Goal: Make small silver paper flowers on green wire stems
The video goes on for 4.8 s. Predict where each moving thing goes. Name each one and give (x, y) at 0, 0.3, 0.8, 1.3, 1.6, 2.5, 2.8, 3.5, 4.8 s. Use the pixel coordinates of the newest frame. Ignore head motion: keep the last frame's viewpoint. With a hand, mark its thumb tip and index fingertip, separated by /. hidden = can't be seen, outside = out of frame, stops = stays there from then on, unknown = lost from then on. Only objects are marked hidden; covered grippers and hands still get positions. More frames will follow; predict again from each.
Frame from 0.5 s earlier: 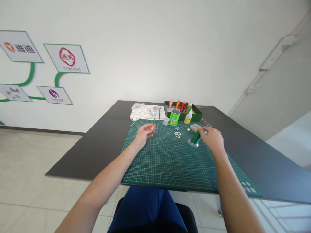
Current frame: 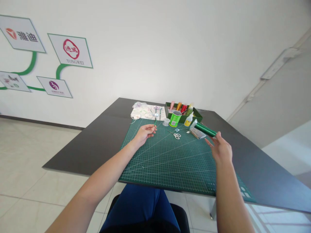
green thread spool: (204, 129) (208, 138) (213, 131) (206, 138) (216, 153) (223, 154) (212, 136) (212, 132) hidden
silver paper flower on green wire stem: (155, 122) (155, 121) (156, 127) (146, 117) (144, 116) (144, 116) (142, 115) (141, 115) (153, 119)
left hand: (157, 129)/(156, 128) (155, 128)/(154, 127) (158, 132)/(159, 134) (150, 125)/(147, 124) (149, 121)/(146, 120) (148, 122)/(147, 122) (146, 121)/(145, 120) (145, 120)/(144, 120) (154, 125)/(154, 125)
right hand: (216, 132)/(214, 136) (222, 134)/(216, 138) (226, 136)/(219, 135) (217, 141)/(212, 140) (231, 144)/(219, 145) (229, 141)/(221, 143) (223, 139)/(219, 143) (227, 138)/(221, 142) unknown

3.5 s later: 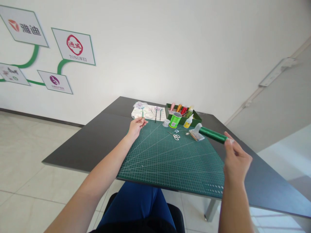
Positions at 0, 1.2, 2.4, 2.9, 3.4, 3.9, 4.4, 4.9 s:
green thread spool: (211, 135) hidden (191, 143) (197, 139) (212, 131) (211, 148) stops
silver paper flower on green wire stem: (142, 115) (154, 119) (162, 127) (161, 127) (160, 125) (157, 122) (158, 124) (156, 121)
left hand: (146, 119)/(145, 120) (155, 125)/(155, 125) (162, 133)/(162, 134) (161, 134)/(160, 135) (160, 132)/(158, 133) (159, 129)/(159, 128) (160, 130)/(161, 129) (157, 127)/(158, 126)

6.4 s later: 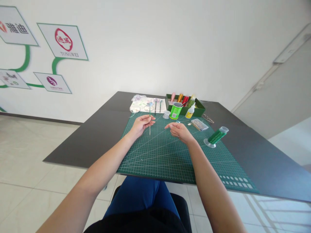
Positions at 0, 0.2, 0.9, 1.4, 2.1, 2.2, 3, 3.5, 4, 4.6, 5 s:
silver paper flower on green wire stem: (150, 114) (151, 114) (155, 117) (160, 121) (161, 121) (161, 121) (161, 122) (161, 122) (161, 123) (160, 122) (159, 120)
left hand: (153, 118)/(152, 117) (153, 119)/(152, 117) (155, 122)/(155, 121) (159, 126)/(158, 125) (159, 126)/(157, 125) (159, 126)/(158, 125) (158, 126)/(158, 126) (157, 126)/(158, 125) (155, 126)/(157, 126) (158, 125)/(157, 125) (158, 123)/(158, 125)
right hand: (168, 125)/(167, 129) (169, 124)/(168, 127) (184, 123)/(184, 117) (160, 129)/(160, 118) (162, 128)/(156, 128) stops

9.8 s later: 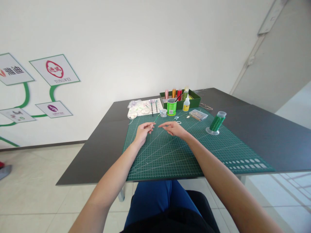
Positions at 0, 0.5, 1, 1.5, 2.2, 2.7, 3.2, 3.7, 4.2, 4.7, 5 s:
silver paper flower on green wire stem: (155, 120) (156, 120) (156, 120) (156, 121) (158, 121) (159, 121) (158, 121) (159, 123) (160, 126) (162, 130) (164, 132)
left hand: (155, 125)/(155, 124) (156, 127)/(155, 125) (154, 124)/(156, 124) (156, 125)/(155, 125) (156, 126)/(154, 126) (157, 127)/(154, 126) (154, 126)/(156, 126) (152, 127)/(154, 126) (152, 129)/(155, 129) (154, 130)/(157, 131) (156, 130)/(159, 132)
right hand: (162, 128)/(158, 128) (162, 128)/(158, 128) (162, 128)/(158, 128) (161, 130)/(157, 130) (160, 130)/(156, 130) (160, 130)/(156, 130) (160, 131)/(156, 131) (159, 133)/(154, 133) (159, 131)/(155, 132) (163, 125)/(158, 125) (165, 121)/(161, 121)

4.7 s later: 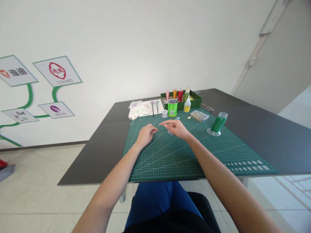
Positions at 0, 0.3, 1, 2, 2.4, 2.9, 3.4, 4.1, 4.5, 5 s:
silver paper flower on green wire stem: (163, 131) (165, 133) (165, 133) (165, 127) (163, 123) (157, 119) (158, 120) (160, 122) (161, 125) (162, 129)
left hand: (155, 130)/(158, 132) (156, 131)/(160, 133) (156, 130)/(159, 132) (159, 129)/(160, 130) (157, 127)/(158, 127) (155, 124)/(154, 124) (153, 124)/(154, 124) (152, 125)/(156, 125) (153, 127)/(157, 127) (155, 130)/(158, 131)
right hand: (164, 125)/(159, 126) (166, 122)/(162, 122) (168, 120)/(164, 120) (166, 124)/(162, 124) (163, 129)/(159, 129) (163, 130)/(159, 130) (163, 131)/(159, 133) (163, 135)/(159, 138) (164, 133)/(158, 134) (165, 131)/(158, 131)

